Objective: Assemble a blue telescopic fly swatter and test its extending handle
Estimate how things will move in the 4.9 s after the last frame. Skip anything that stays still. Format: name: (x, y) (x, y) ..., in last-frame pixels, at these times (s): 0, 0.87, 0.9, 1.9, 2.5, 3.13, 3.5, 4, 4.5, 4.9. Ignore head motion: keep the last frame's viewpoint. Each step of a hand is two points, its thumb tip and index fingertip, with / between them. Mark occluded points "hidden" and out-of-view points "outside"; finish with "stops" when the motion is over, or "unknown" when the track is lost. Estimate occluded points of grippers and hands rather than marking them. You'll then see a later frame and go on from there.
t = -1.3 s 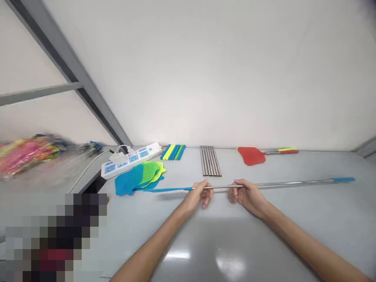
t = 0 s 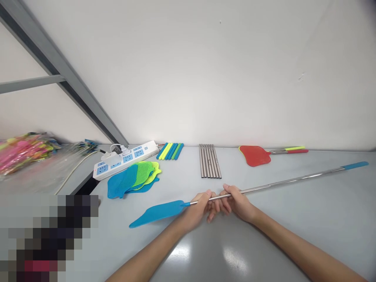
blue telescopic fly swatter: (247, 191) (256, 192) (256, 192) (255, 194) (256, 194) (254, 194) (255, 195) (254, 188) (252, 190) (254, 194)
left hand: (211, 189)/(219, 211) (206, 182)/(210, 196) (206, 182)/(210, 196) (214, 192)/(214, 215) (218, 197)/(215, 219) (207, 187)/(209, 210) (198, 182)/(206, 205) (188, 176)/(199, 198) (176, 176)/(191, 190) (181, 172)/(191, 188)
right hand: (224, 183)/(231, 210) (222, 184)/(232, 201) (222, 183)/(232, 201) (223, 188)/(231, 216) (222, 191)/(232, 217) (219, 189)/(233, 213) (221, 187)/(235, 210) (229, 178)/(239, 200) (224, 180)/(234, 202) (225, 182)/(231, 204)

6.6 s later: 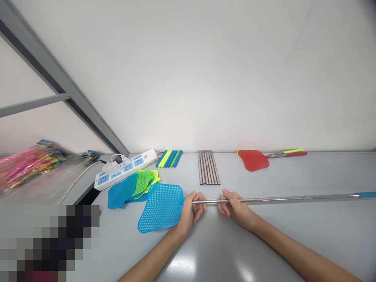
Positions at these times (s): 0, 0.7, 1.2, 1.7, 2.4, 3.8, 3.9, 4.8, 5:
blue telescopic fly swatter: (257, 200) (254, 200) (253, 199) (253, 201) (255, 199) (263, 199) (263, 198) (271, 200) (272, 200)
left hand: (196, 192)/(205, 210) (198, 193)/(209, 213) (201, 195)/(218, 210) (204, 196)/(214, 218) (205, 195)/(217, 218) (188, 186)/(196, 197) (190, 186)/(197, 197) (194, 186)/(198, 197) (194, 186)/(198, 197)
right hand: (224, 190)/(230, 217) (224, 191)/(229, 217) (223, 191)/(228, 218) (225, 191)/(229, 220) (223, 192)/(228, 219) (227, 184)/(233, 204) stops

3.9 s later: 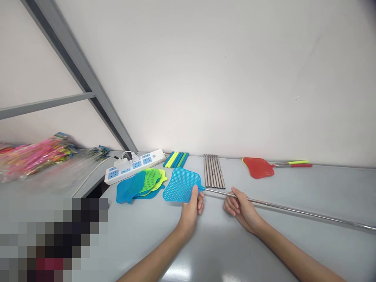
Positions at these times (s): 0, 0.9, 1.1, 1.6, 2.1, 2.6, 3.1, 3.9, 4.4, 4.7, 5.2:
blue telescopic fly swatter: (269, 204) (277, 206) (278, 207) (284, 211) (285, 209) (286, 210) (283, 212) (279, 216) (273, 228) (275, 227) (276, 223)
left hand: (198, 187)/(203, 198) (202, 187)/(205, 198) (202, 187)/(205, 198) (205, 191)/(211, 203) (208, 193)/(214, 204) (212, 195)/(218, 209) (204, 193)/(211, 205) (202, 191)/(207, 204) (199, 192)/(207, 198) (204, 194)/(214, 197) (207, 194)/(218, 194)
right hand: (234, 189)/(240, 208) (235, 188)/(241, 208) (235, 188)/(241, 208) (235, 189)/(241, 211) (235, 189)/(241, 210) (233, 189)/(239, 213) (235, 188)/(243, 209) (230, 191)/(232, 217) (224, 199)/(231, 230) stops

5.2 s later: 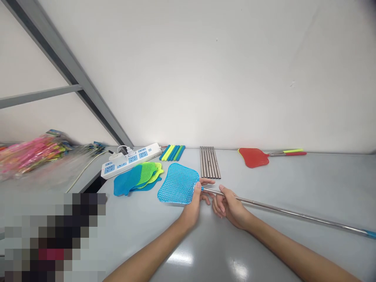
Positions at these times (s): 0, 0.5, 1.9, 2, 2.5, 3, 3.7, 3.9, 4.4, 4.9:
blue telescopic fly swatter: (266, 206) (268, 205) (254, 188) (254, 187) (254, 185) (254, 185) (245, 185) (244, 185) (246, 188) (243, 191)
left hand: (201, 183)/(212, 183) (203, 183)/(210, 187) (188, 175)/(192, 175) (188, 176)/(194, 175) (190, 176)/(196, 176) (189, 175)/(194, 172) (195, 176)/(195, 189) (200, 178)/(202, 199) (202, 182)/(198, 203) (207, 187)/(202, 209)
right hand: (220, 186)/(225, 213) (221, 184)/(228, 206) (236, 174)/(240, 190) (237, 174)/(241, 190) (237, 174)/(241, 190) (237, 174)/(241, 191) (237, 173)/(241, 189) (237, 174)/(242, 190) (235, 177)/(241, 192) (230, 180)/(238, 196)

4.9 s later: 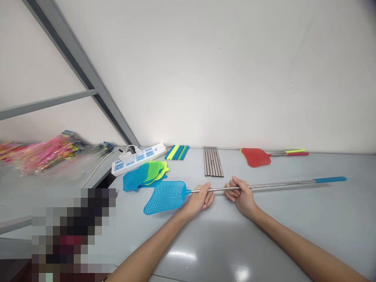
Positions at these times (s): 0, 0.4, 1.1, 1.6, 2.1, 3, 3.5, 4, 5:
blue telescopic fly swatter: (245, 187) (247, 189) (243, 187) (252, 188) (242, 187) (241, 187) (247, 187) (252, 190) (254, 195)
left hand: (211, 184)/(206, 203) (212, 184)/(207, 205) (211, 180)/(209, 201) (197, 174)/(201, 191) (202, 177)/(203, 193) (202, 177)/(203, 192) (207, 180)/(207, 198) (209, 181)/(208, 200) (212, 186)/(214, 206)
right hand: (233, 177)/(241, 193) (232, 179)/(240, 195) (230, 178)/(237, 195) (232, 177)/(236, 195) (231, 176)/(236, 192) (231, 176)/(236, 192) (232, 178)/(238, 196) (230, 179)/(233, 200) (227, 185)/(229, 205)

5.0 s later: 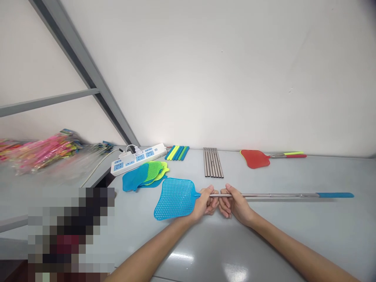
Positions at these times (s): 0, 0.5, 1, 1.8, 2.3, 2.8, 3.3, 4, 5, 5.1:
blue telescopic fly swatter: (254, 195) (252, 196) (250, 196) (248, 194) (245, 191) (240, 188) (240, 188) (237, 183) (244, 184) (244, 184)
left hand: (213, 186)/(214, 207) (213, 187)/(213, 207) (215, 188)/(216, 208) (213, 185)/(214, 205) (206, 180)/(211, 200) (197, 176)/(204, 195) (199, 175)/(204, 194) (209, 182)/(213, 192) (205, 177)/(210, 188) (204, 177)/(208, 190)
right hand: (227, 185)/(229, 206) (227, 185)/(230, 206) (226, 185)/(228, 207) (225, 184)/(228, 204) (226, 182)/(233, 198) (233, 177)/(238, 193) (233, 178)/(236, 193) (237, 173)/(242, 188) (236, 173)/(238, 188) (235, 173)/(237, 188)

